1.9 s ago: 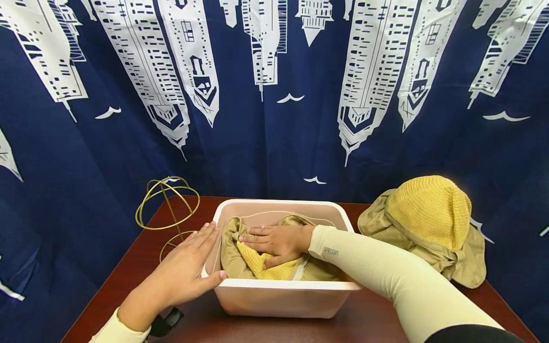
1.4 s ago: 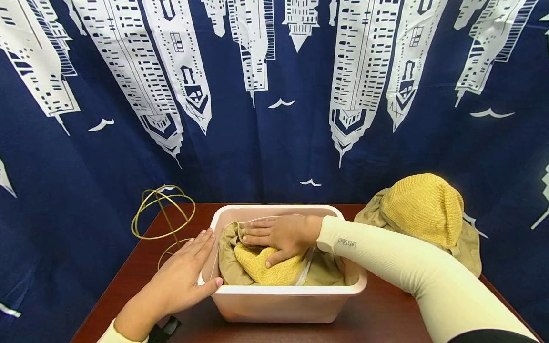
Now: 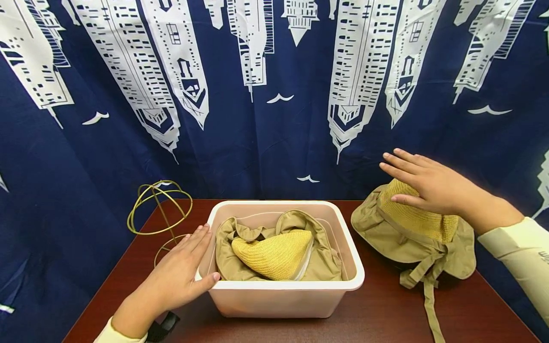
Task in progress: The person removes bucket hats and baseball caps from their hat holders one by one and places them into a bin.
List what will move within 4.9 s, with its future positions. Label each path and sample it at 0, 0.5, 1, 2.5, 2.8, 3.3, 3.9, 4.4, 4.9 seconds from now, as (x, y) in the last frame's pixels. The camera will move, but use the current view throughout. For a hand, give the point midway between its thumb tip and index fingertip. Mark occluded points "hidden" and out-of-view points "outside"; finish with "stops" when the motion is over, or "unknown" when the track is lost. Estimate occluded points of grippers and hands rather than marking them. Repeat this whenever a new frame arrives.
yellow woven bucket hat with khaki brim: (416, 227) (416, 227) (416, 227) (416, 218) (417, 218) (419, 217) (418, 204) (410, 191) (387, 172)
right hand: (390, 183) (426, 186) (438, 185) (439, 185) (438, 183) (439, 181) (442, 166) (438, 146) (415, 121)

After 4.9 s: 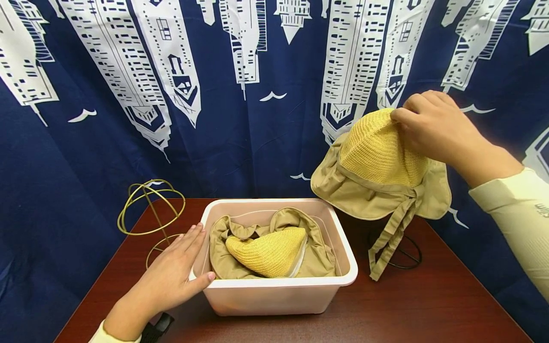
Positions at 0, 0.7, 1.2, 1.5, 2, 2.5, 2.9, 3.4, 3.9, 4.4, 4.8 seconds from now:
yellow woven bucket hat with khaki brim: (382, 168) (318, 175) (291, 207) (284, 210) (278, 224) (274, 232) (270, 235) (269, 235) (268, 233) (273, 233) (273, 234)
right hand: (406, 119) (339, 123) (305, 149) (295, 152) (280, 179) (267, 222) (254, 245) (246, 257) (258, 231) (287, 189) (283, 194)

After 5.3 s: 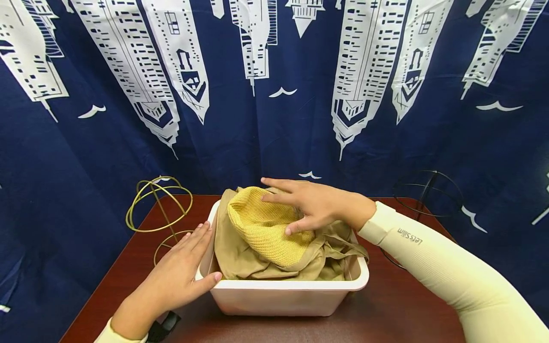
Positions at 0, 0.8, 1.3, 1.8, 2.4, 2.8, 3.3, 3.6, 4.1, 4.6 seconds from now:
yellow woven bucket hat with khaki brim: (281, 235) (280, 234) (279, 236) (275, 237) (272, 237) (269, 237) (266, 243) (269, 244) stops
right hand: (279, 214) (290, 192) (280, 210) (264, 236) (255, 236) (248, 240) (249, 254) (252, 254) (253, 208) (243, 199)

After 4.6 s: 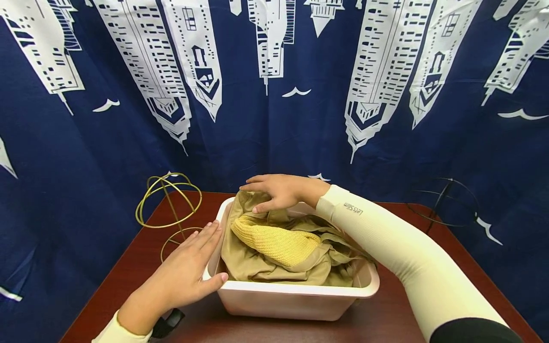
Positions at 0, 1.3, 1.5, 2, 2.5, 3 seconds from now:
right hand: (253, 199) (255, 256) (256, 260) (266, 232) (356, 230) (358, 245)

